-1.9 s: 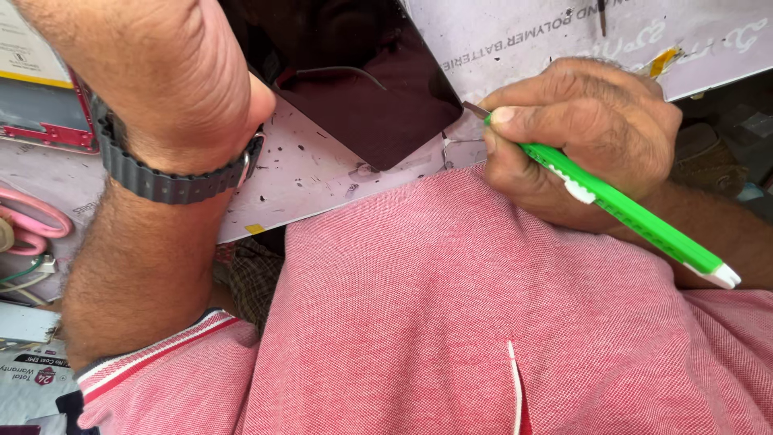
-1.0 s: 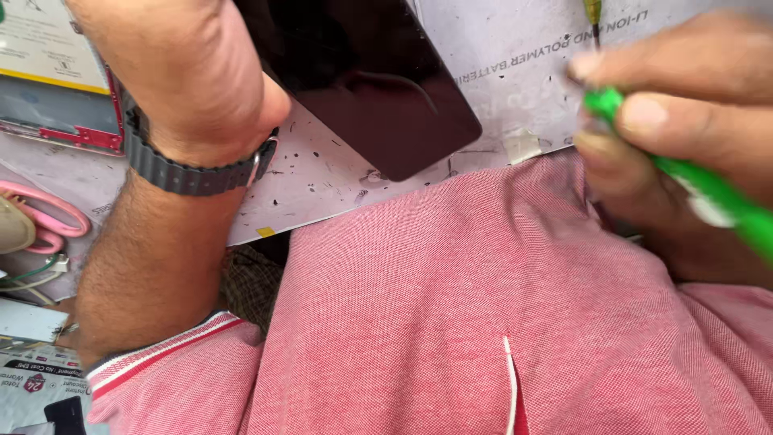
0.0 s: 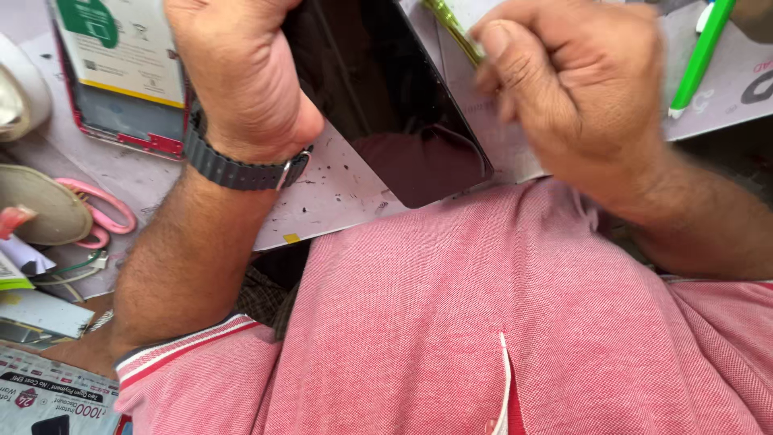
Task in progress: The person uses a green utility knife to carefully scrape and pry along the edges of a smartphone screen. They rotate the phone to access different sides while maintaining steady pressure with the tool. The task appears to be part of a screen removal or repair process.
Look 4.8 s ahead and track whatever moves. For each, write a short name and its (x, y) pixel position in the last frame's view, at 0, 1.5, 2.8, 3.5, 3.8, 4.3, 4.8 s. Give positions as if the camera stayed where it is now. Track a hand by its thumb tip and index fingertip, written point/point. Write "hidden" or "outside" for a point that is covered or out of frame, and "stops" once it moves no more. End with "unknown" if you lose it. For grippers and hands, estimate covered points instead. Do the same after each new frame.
green utility knife: (700, 54) (700, 54) (662, 199) (574, 169) (525, 153) (622, 51) (650, 86)
black smartphone screen assembly: (386, 91) (389, 102) (384, 74) (406, 119) (400, 121) (389, 80) (370, 66)
yellow-green precision screwdriver: (453, 27) outside stops
left hand: outside outside outside (264, 183)/(190, 148) (378, 164)/(406, 145) (389, 103)/(411, 51) (384, 103)/(409, 16)
right hand: (476, 56)/(479, 65) (472, 101)/(444, 100) (629, 190)/(673, 121) (495, 139)/(546, 153) (477, 141)/(510, 146) (486, 62)/(485, 23) (562, 79)/(580, 24)

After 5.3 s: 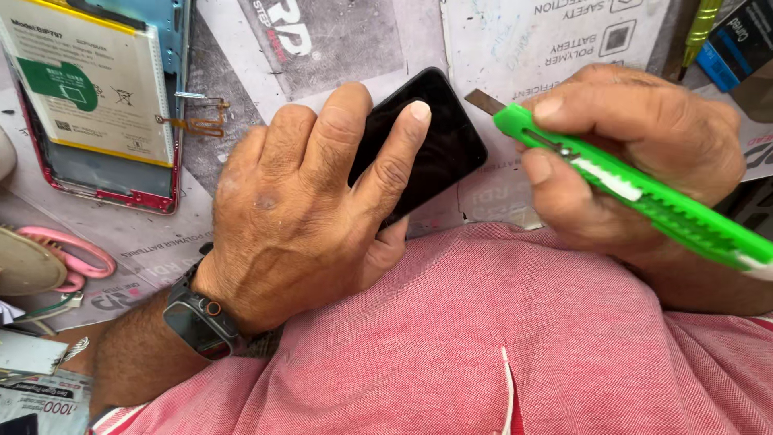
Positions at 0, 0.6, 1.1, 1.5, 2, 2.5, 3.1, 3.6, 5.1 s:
green utility knife: (628, 187) (607, 179) (610, 181) (592, 194) (615, 174) (613, 172) (609, 171) (603, 173) (540, 192)
left hand: (389, 214)/(419, 106) (392, 230)/(419, 115) (392, 232)/(418, 118) (389, 215)/(419, 116) (388, 213)/(419, 117) (390, 213)/(418, 117) (390, 218)/(416, 117) (390, 224)/(417, 118) (393, 192)/(402, 109)
right hand: (521, 150)/(547, 109) (502, 129)/(520, 100) (497, 136)/(517, 104) (489, 143)/(500, 120) (499, 121)/(509, 102) (496, 121)/(506, 100) (493, 121)/(506, 96) (488, 123)/(505, 103) (460, 119)/(477, 114)

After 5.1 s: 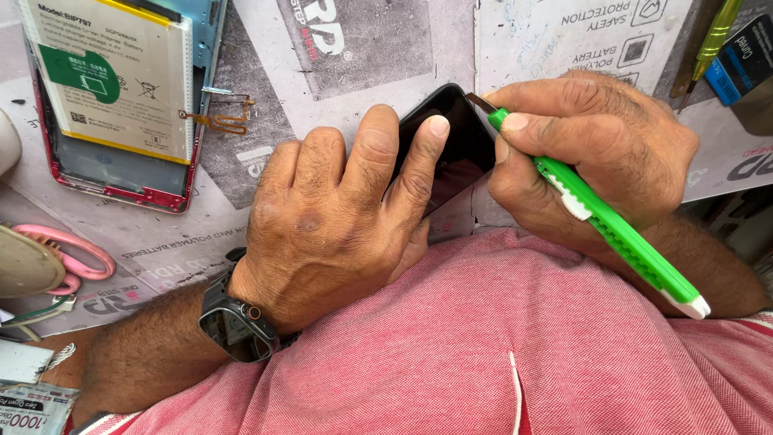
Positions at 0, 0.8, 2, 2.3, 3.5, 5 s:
green utility knife: (594, 210) (606, 210) (612, 205) (626, 194) (631, 194) (595, 208)
right hand: (496, 123)/(522, 122) (507, 115)/(535, 123) (490, 128)/(528, 124) (498, 119)/(536, 119) (500, 122)/(539, 113) (484, 125)/(517, 123)

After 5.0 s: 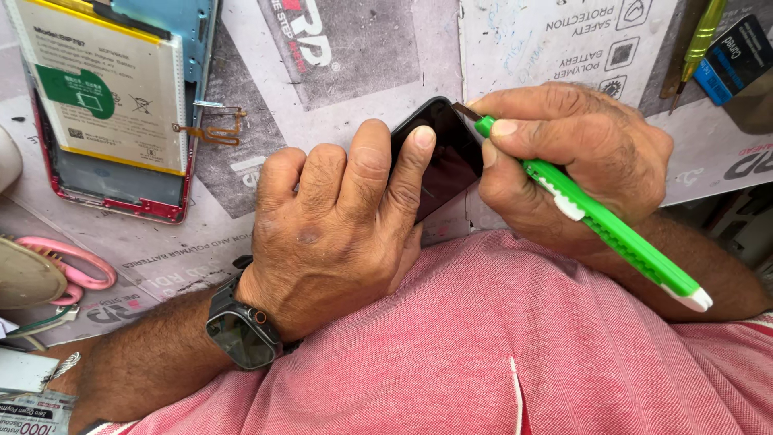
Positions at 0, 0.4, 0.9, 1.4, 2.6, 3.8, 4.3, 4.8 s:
green utility knife: (588, 209) (593, 206) (600, 201) (594, 200) (602, 195) (612, 214) (603, 216) (605, 217)
right hand: (478, 128)/(510, 126) (468, 130)/(510, 122) (478, 128)/(517, 118) (475, 129)/(512, 121) (492, 115)/(523, 120) (500, 138)/(533, 148) stops

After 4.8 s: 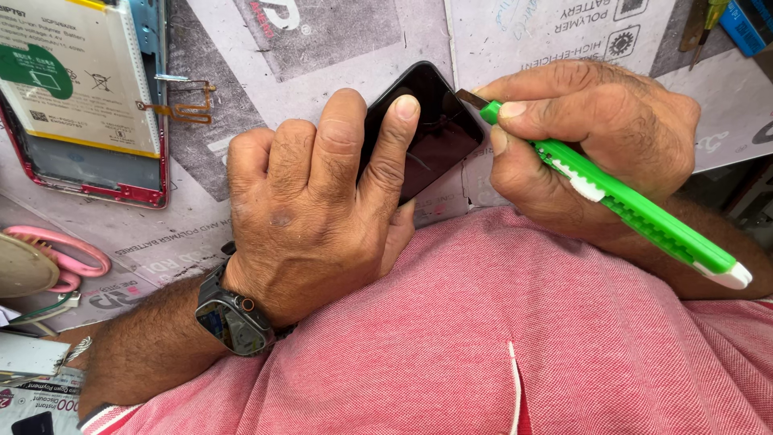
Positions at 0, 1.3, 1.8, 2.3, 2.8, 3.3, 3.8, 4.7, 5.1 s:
green utility knife: (610, 191) (629, 185) (637, 183) (643, 183) (637, 176) (635, 175) (637, 180) (641, 193) (643, 194)
right hand: (497, 108)/(525, 112) (512, 116)/(530, 118) (505, 122)/(528, 117) (513, 123)/(536, 119) (519, 119)/(536, 119) (520, 122)/(537, 122) (521, 122)/(537, 127) (524, 136)/(542, 135) (522, 134)/(540, 138)

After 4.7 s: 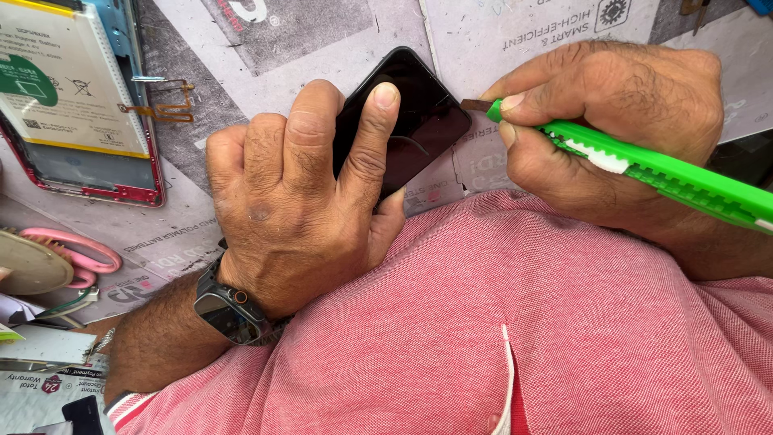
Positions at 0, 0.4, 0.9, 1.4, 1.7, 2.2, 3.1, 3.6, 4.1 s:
green utility knife: (638, 161) (640, 161) (641, 161) (658, 121) (668, 116) (670, 114) (659, 132) (641, 183) (623, 111)
black smartphone screen assembly: (371, 147) (368, 145) (369, 146) (372, 155) (372, 155) (362, 155) (361, 156) (368, 158) (352, 161)
left hand: (382, 186)/(387, 83) (382, 185)/(386, 83) (383, 183)/(389, 80) (391, 186)/(392, 83) (392, 183)/(392, 84) (402, 189)/(375, 86) (395, 189)/(376, 87) (392, 192)/(382, 91) (377, 185)/(364, 87)
right hand: (510, 110)/(524, 107) (507, 108)/(523, 110) (505, 111)/(524, 108) (511, 104)/(528, 87) (530, 107)/(541, 89) (523, 100)/(542, 90) (511, 108)/(542, 95) (503, 121)/(545, 105) (474, 90)/(506, 69)

